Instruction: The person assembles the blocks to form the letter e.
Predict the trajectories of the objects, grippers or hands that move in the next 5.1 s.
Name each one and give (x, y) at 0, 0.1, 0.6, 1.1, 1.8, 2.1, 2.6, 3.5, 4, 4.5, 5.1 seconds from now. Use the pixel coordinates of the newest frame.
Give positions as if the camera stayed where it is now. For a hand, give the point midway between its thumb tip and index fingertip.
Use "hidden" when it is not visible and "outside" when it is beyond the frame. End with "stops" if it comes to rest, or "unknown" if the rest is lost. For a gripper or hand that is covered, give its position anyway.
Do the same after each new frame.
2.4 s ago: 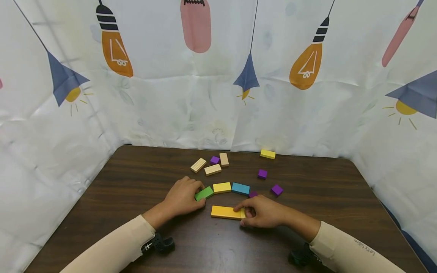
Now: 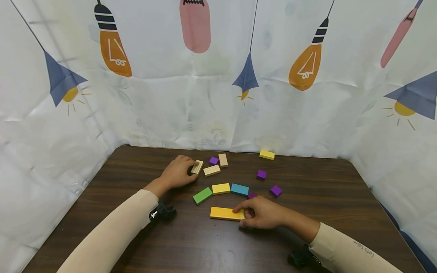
striped natural wood block: (197, 168) (197, 168) (195, 170) (192, 180) (194, 200) (193, 209) (190, 217) stops
left hand: (190, 170) (190, 170) (188, 171) (184, 182) (185, 205) (183, 213) (182, 221) (184, 212) (194, 181) (202, 170) (206, 166)

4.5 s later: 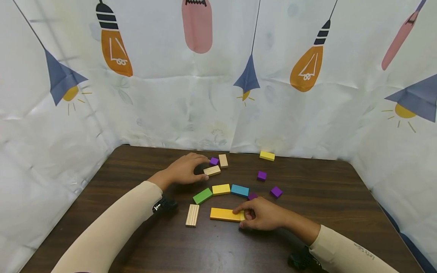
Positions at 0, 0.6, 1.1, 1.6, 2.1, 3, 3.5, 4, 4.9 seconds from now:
small purple square block: (214, 162) (214, 162) (207, 162) (201, 165) (199, 169) (206, 200) (205, 210) stops
left hand: (202, 170) (206, 167) (197, 165) (192, 169) (190, 172) (196, 204) (195, 213) (196, 215) (186, 217)

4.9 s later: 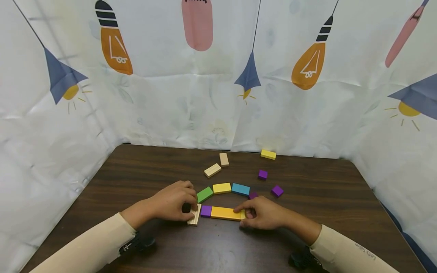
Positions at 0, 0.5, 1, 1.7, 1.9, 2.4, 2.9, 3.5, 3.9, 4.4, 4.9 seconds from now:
pale natural wood block: (213, 170) (213, 170) (213, 170) (213, 170) (213, 170) (210, 171) (207, 173) (201, 173) (199, 174) (203, 188) (202, 204)
left hand: (187, 216) (191, 211) (198, 183) (204, 173) (205, 174) (201, 175) (197, 177) (193, 176) (192, 178) (195, 194) (195, 212)

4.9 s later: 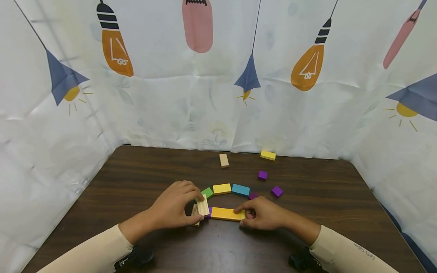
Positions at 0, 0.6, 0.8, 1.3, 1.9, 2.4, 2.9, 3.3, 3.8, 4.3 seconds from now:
pale natural wood block: (203, 205) (201, 217) (200, 223) (199, 234) (197, 241) stops
left hand: (195, 212) (194, 226) (193, 231) (193, 242) (190, 250) (189, 251) (190, 248) (202, 227) (214, 220) (217, 222)

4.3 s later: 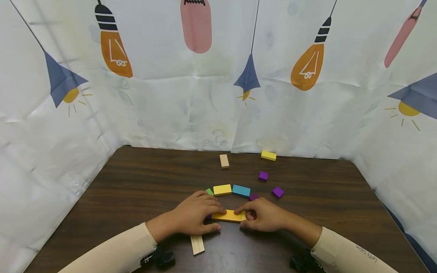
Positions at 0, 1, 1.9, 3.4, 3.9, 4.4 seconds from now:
yellow rectangular block: (268, 155) (268, 155) (268, 156) (265, 162) (257, 177) (249, 195)
right hand: (231, 223) (235, 220) (261, 159) (261, 165) (254, 181) (246, 201)

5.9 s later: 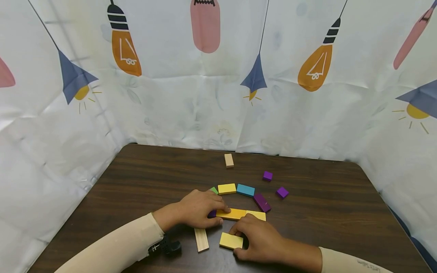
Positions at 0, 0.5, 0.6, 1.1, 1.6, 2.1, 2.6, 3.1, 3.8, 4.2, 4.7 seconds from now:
yellow rectangular block: (231, 242) (226, 247) (225, 248) (221, 254) (219, 256) stops
right hand: (225, 248) (220, 254) (219, 255) (215, 263) (213, 266) (212, 260) (222, 216) (224, 184) (221, 165) stops

